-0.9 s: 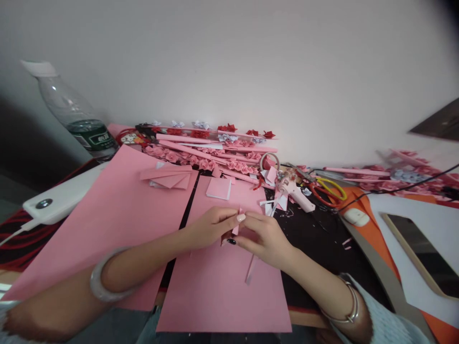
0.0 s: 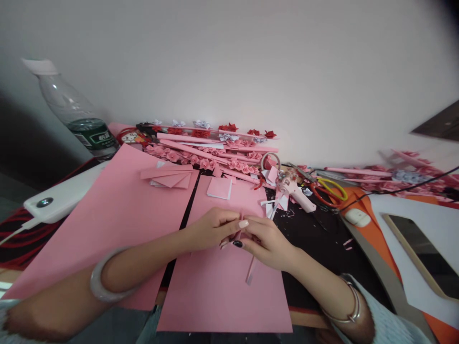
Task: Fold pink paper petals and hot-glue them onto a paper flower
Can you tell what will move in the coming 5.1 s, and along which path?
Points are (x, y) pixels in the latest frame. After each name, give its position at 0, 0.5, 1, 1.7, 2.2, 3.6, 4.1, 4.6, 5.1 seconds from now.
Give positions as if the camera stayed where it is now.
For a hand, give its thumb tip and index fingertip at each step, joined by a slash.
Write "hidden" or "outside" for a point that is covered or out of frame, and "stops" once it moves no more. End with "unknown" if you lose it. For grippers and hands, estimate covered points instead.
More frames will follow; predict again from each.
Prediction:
small pink paper square: (240, 223) (241, 225) (242, 224) (241, 224) (241, 221) (240, 210) (243, 202) (239, 205) (236, 205)
left hand: (247, 222)/(233, 240) (247, 224)/(235, 241) (248, 228)/(234, 242) (248, 228)/(233, 242) (247, 238)/(228, 234) (240, 207)/(244, 213) (243, 211)/(247, 220) (239, 215)/(245, 219) (243, 212)/(248, 217)
right hand: (237, 242)/(235, 241) (237, 244)/(238, 243) (247, 244)/(245, 247) (248, 241)/(243, 246) (243, 234)/(256, 242) (251, 210)/(253, 214) (260, 211)/(248, 197) (252, 219)/(238, 201) (249, 220)/(234, 202)

